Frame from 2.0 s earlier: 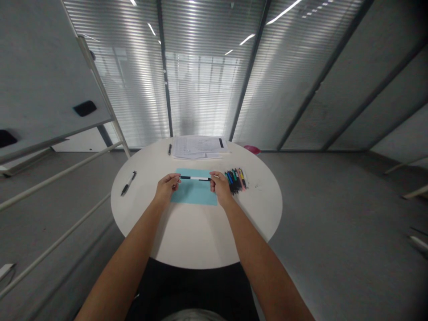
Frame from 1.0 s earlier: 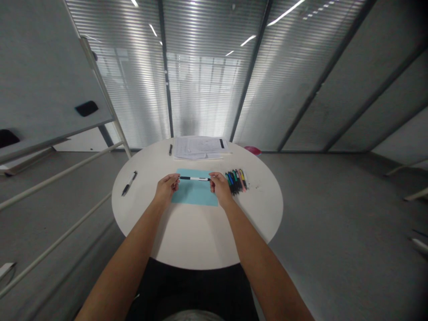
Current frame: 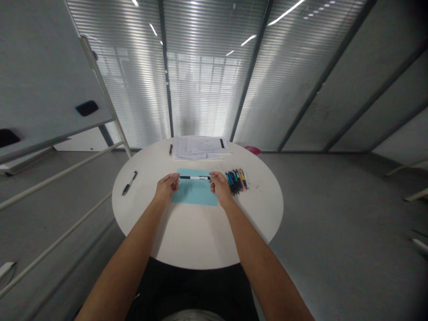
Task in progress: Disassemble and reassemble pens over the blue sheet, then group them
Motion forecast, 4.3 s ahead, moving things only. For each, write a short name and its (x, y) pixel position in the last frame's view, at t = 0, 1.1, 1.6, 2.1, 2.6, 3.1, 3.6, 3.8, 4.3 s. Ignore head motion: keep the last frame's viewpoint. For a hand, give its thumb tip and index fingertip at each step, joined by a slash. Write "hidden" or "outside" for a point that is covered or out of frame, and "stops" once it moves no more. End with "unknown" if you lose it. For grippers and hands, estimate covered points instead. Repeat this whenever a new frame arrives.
left hand: (178, 176)/(179, 176) (178, 176)/(178, 175) (178, 176)/(178, 176) (179, 176)/(180, 175) (185, 180)/(185, 177) (183, 178)/(182, 179) (181, 176)/(181, 183) (181, 176)/(181, 182) (180, 176)/(180, 189)

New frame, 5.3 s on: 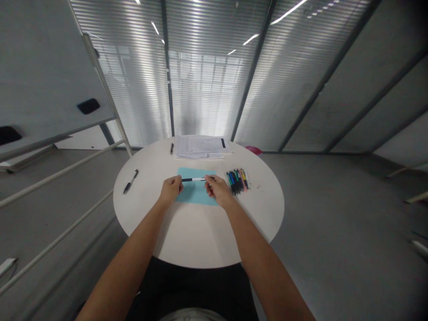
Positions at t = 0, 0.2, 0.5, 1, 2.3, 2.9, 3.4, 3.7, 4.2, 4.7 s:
white pen with black grip: (197, 179) (197, 179) (197, 177) (196, 182) (199, 179) (203, 175) (202, 177) (200, 179) (200, 180) (206, 176)
left hand: (181, 176)/(181, 188) (181, 175)/(179, 189) (183, 176)/(181, 183) (183, 175)/(181, 181) (181, 176)/(183, 181) (181, 183)/(179, 183) (183, 186)/(179, 188) (181, 179)/(180, 174) (181, 176)/(181, 176) (172, 172)/(172, 172)
right hand: (205, 176)/(205, 180) (205, 179)/(204, 177) (206, 179)/(206, 176) (206, 176)/(200, 182) (205, 177)/(206, 181) (209, 176)/(210, 178) (208, 177)/(209, 179) (207, 178)/(207, 180) (206, 179)/(206, 180) (213, 176)/(213, 175)

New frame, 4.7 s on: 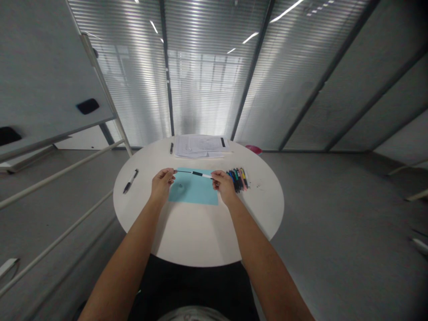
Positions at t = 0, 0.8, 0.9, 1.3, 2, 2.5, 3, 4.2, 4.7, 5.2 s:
white pen with black grip: (206, 176) (204, 182) (204, 182) (204, 182) (204, 182) (205, 181) (206, 179) (214, 166) (209, 177) (211, 177)
thin black ink refill: (185, 171) (190, 176) (190, 176) (192, 179) (197, 185) stops
left hand: (173, 171)/(173, 171) (182, 175)/(181, 174) (183, 175)/(182, 175) (186, 177)/(185, 177) (177, 184)/(177, 182) (168, 178)/(172, 177) (169, 178)/(173, 178) (172, 180)/(174, 178) (170, 185)/(172, 181) (171, 185)/(172, 181)
right hand: (213, 175)/(213, 174) (210, 183)/(208, 179) (208, 182)/(207, 177) (203, 181)/(201, 182) (205, 186)/(204, 187) (214, 182)/(214, 183) (211, 181)/(212, 181) (222, 168)/(226, 166) (216, 183)/(212, 181) (215, 183)/(214, 178)

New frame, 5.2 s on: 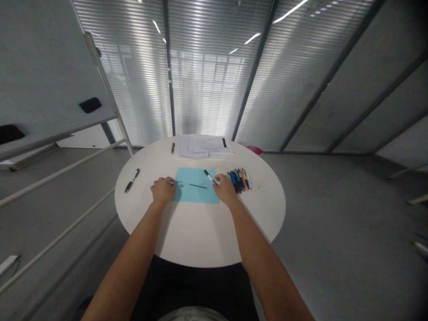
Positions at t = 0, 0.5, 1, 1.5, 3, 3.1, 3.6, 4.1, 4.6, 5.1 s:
white pen with black grip: (212, 177) (212, 178) (212, 177) (210, 175) (215, 173) (215, 173) (206, 173) (196, 180) stops
left hand: (172, 185)/(173, 181) (172, 185)/(173, 181) (172, 184)/(174, 182) (172, 183)/(174, 181) (203, 180)/(204, 181) (203, 179)/(204, 181) (187, 159)/(186, 157) (180, 167)/(179, 166) (179, 168)/(179, 166) (183, 169)/(183, 168)
right hand: (216, 184)/(215, 179) (217, 182)/(217, 180) (216, 183)/(215, 180) (211, 185)/(204, 179) (219, 178)/(217, 176) (219, 178)/(217, 176) (208, 179)/(208, 176) (201, 185)/(195, 180) stops

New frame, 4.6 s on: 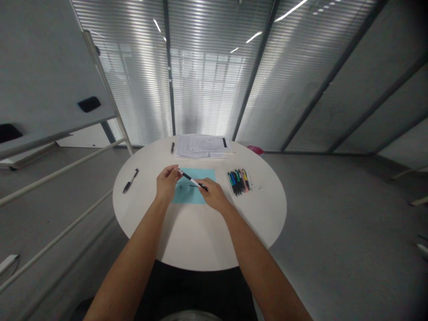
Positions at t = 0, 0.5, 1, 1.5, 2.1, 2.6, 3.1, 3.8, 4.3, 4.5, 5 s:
white pen with black grip: (195, 181) (195, 181) (198, 179) (213, 174) (211, 180) (210, 182) (209, 182) (206, 180) (210, 174) (211, 173) (206, 175)
thin black ink refill: (195, 186) (195, 186) (195, 186) (195, 186) (195, 186) (199, 188) (199, 191) (203, 191) (204, 183) (203, 180) (188, 168)
left hand: (178, 168)/(178, 167) (182, 170)/(182, 168) (188, 174)/(187, 168) (164, 173)/(168, 172) (174, 177)/(177, 177) (190, 189)/(193, 183) (192, 188)/(193, 189) (196, 188)/(195, 192) (195, 182)/(197, 181) (195, 179)/(194, 177) (187, 168)/(183, 169)
right hand: (200, 187)/(193, 181) (201, 188)/(194, 182) (200, 186)/(197, 181) (216, 179)/(215, 176) (215, 184)/(214, 183) (214, 185)/(213, 184) (214, 185)/(213, 184) (209, 183)/(209, 184) (211, 179)/(209, 178) (211, 177)/(210, 177) (206, 179)/(206, 179)

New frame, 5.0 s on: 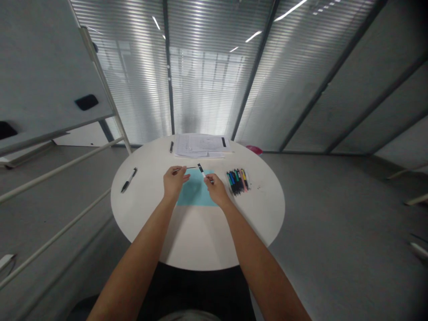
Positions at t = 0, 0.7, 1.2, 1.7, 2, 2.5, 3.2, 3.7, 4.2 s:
white pen with black grip: (205, 174) (199, 181) (198, 183) (197, 183) (197, 183) (198, 179) (205, 176) (204, 177) (202, 179)
thin black ink refill: (187, 168) (170, 172) (173, 173) (174, 173) (177, 171) hidden hidden hidden hidden
left hand: (186, 167)/(182, 168) (172, 168)/(163, 169) (173, 169)/(166, 170) (173, 168)/(166, 170) (178, 168)/(170, 169) (189, 173)/(189, 170) (172, 184)/(174, 180) (178, 184)/(178, 185) (181, 173)/(182, 171)
right hand: (205, 178)/(205, 178) (202, 185)/(201, 183) (201, 186)/(200, 185) (200, 186)/(199, 185) (199, 187)/(198, 185) (200, 183)/(199, 182) (205, 180)/(206, 178) (203, 181)/(205, 178) (201, 183)/(200, 181)

